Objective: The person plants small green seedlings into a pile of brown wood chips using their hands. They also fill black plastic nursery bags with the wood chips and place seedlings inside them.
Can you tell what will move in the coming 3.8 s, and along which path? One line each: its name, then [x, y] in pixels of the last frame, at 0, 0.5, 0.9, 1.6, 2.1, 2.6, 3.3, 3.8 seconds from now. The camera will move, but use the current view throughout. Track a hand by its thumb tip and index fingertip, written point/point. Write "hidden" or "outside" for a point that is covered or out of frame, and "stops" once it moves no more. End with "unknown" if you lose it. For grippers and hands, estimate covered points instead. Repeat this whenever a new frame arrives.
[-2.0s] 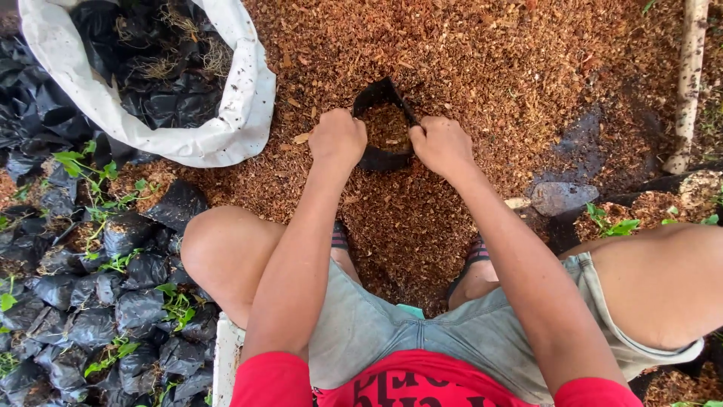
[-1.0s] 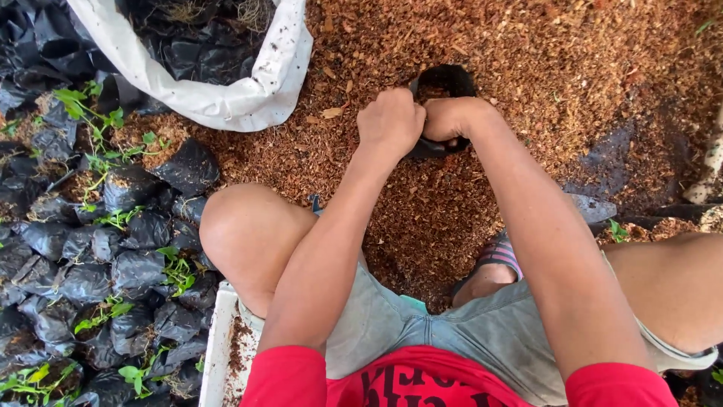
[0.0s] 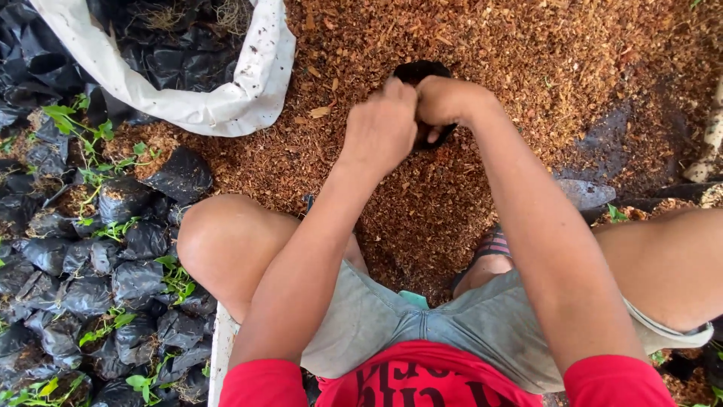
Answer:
large black nursery bag: [425, 102] [405, 97] [403, 107] [403, 107] [407, 115] [412, 110] [409, 96] [412, 93]
left hand: [413, 107]/[400, 103] [409, 147]/[412, 149] [427, 152]/[431, 142] [408, 147]/[401, 140] [405, 125]/[390, 114] [385, 130]/[387, 99] [386, 134]/[385, 96] [392, 131]/[388, 95]
right hand: [422, 113]/[418, 129] [393, 118]/[395, 138] [424, 63]/[439, 26] [484, 94]/[471, 101] [466, 115]/[466, 108] [467, 140]/[466, 124] [415, 136]/[409, 134] [419, 120]/[412, 106]

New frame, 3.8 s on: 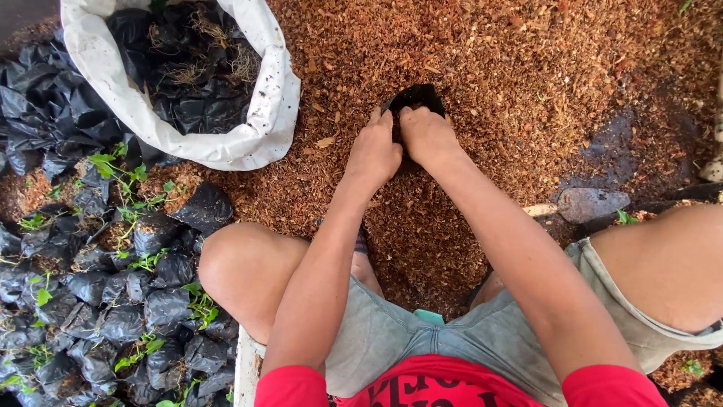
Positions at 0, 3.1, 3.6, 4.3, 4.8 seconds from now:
large black nursery bag: [415, 111] [550, 72] stops
green seedling with root ball: hidden hidden hidden [164, 165] [481, 35]
small black plastic seedling bag: hidden hidden hidden [195, 170] [477, 46]
left hand: [391, 148]/[387, 115] [174, 314]/[139, 302] [163, 274]/[116, 257] [174, 170]/[190, 165] [451, 48]/[446, 39]

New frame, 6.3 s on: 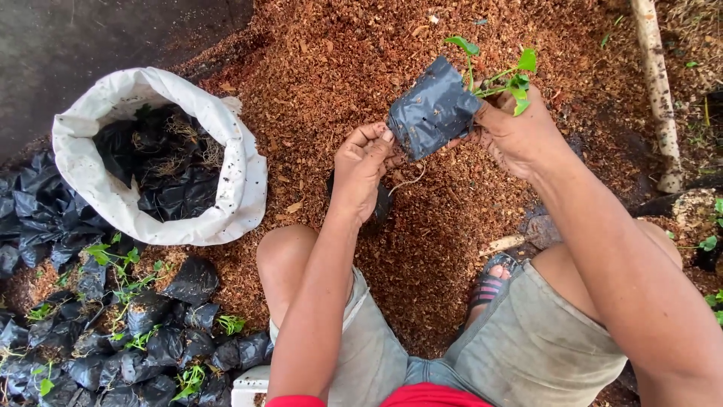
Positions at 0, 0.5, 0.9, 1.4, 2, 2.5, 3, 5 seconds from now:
green seedling with root ball: [497, 81] [491, 86] [505, 71] [490, 71] [478, 75] [478, 77] [468, 84] [431, 110]
small black plastic seedling bag: [433, 110] [431, 115] [443, 95] [443, 93] [441, 99] [436, 102] [433, 110] hidden
left hand: [390, 134]/[389, 129] [392, 136]/[394, 149] [381, 133]/[384, 134] [394, 145]/[393, 137] [401, 144]/[399, 144] [397, 140]/[394, 138] [398, 145]/[406, 142] [201, 122]/[200, 124]
right hand: [454, 104]/[465, 83] [457, 107]/[462, 83] [479, 81]/[485, 75] [475, 79]/[472, 88] [471, 84]/[466, 86] [468, 87]/[465, 84] [461, 96]/[460, 80] [490, 69]/[494, 65]

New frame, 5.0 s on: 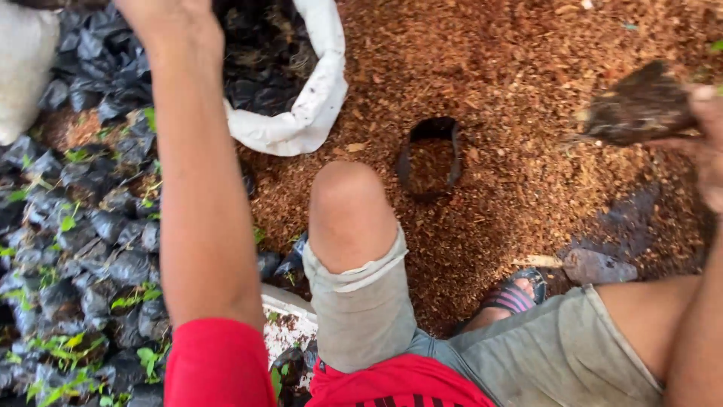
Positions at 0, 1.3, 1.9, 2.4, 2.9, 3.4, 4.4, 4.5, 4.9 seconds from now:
large black nursery bag: [432, 158] [432, 158] [432, 158] [432, 158] [432, 158] [432, 158] [460, 167] [462, 167] [456, 163]
green seedling with root ball: [650, 106] [464, 131] [464, 140] [460, 139] [451, 149] [438, 148] [458, 144] [456, 143] [456, 150]
left hand: [360, 15]/[355, 17] [439, 146]/[446, 130] [448, 118]/[441, 127] [295, 40]/[280, 24] [356, 74]/[357, 55] [327, 104]/[314, 71] [455, 160]/[451, 146] [450, 158]/[448, 144] [453, 168]/[450, 150]
right hand: [688, 92]/[683, 91] [461, 147]/[460, 141] [470, 157]/[468, 157] [466, 158]/[465, 150] [497, 149]/[482, 142] [612, 103]/[607, 98] [494, 239]/[512, 207] [498, 243]/[514, 211] [503, 229]/[514, 207]

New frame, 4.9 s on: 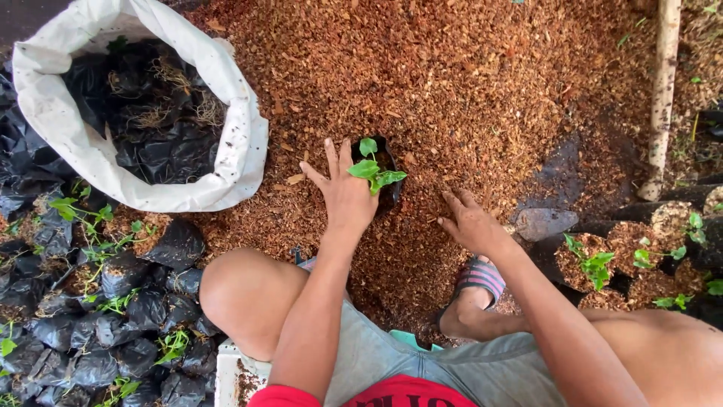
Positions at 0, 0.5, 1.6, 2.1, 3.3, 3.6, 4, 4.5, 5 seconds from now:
green seedling with root ball: [374, 170] [375, 167] [366, 166] [375, 171] [371, 162] [379, 168] [398, 186] [418, 197] [419, 202]
left hand: [378, 185]/[370, 168] [384, 185]/[369, 168] [376, 177]/[364, 168] [382, 180]/[372, 171] [378, 174]/[350, 149] [381, 174]/[368, 170] [381, 193]/[386, 183] [389, 190]/[394, 193] [390, 192]/[397, 192]
right hand: [443, 221]/[447, 195] [405, 185]/[418, 177] [398, 187]/[400, 155] [419, 190]/[435, 163] [412, 168]/[409, 156] [402, 217]/[427, 177] [423, 214]/[429, 188] [368, 177]/[363, 155] [336, 138]/[341, 160]

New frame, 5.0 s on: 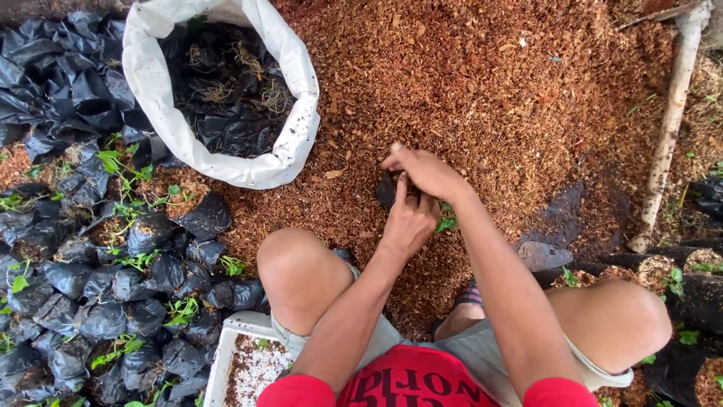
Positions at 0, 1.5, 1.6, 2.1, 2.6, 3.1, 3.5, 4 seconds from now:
large black nursery bag: [400, 190] [400, 190] [400, 190] [400, 190] [413, 191] [410, 194] [411, 192] [432, 197]
green seedling with root ball: [445, 217] [419, 182] [418, 181] [416, 172] [420, 175] [416, 175] [422, 182] [427, 193]
left hand: [421, 204]/[426, 205] [416, 192]/[412, 195] [417, 190]/[408, 197] [419, 182]/[403, 195] [418, 185]/[410, 194] [414, 183]/[410, 191] [420, 192]/[416, 196] [408, 209]/[415, 198]
right hand: [394, 144]/[386, 166] [430, 243]/[437, 222] [433, 242]/[437, 223] [442, 206]/[441, 199] [401, 236]/[404, 232] [426, 221]/[426, 212] [431, 207]/[436, 194] [448, 194]/[432, 168]

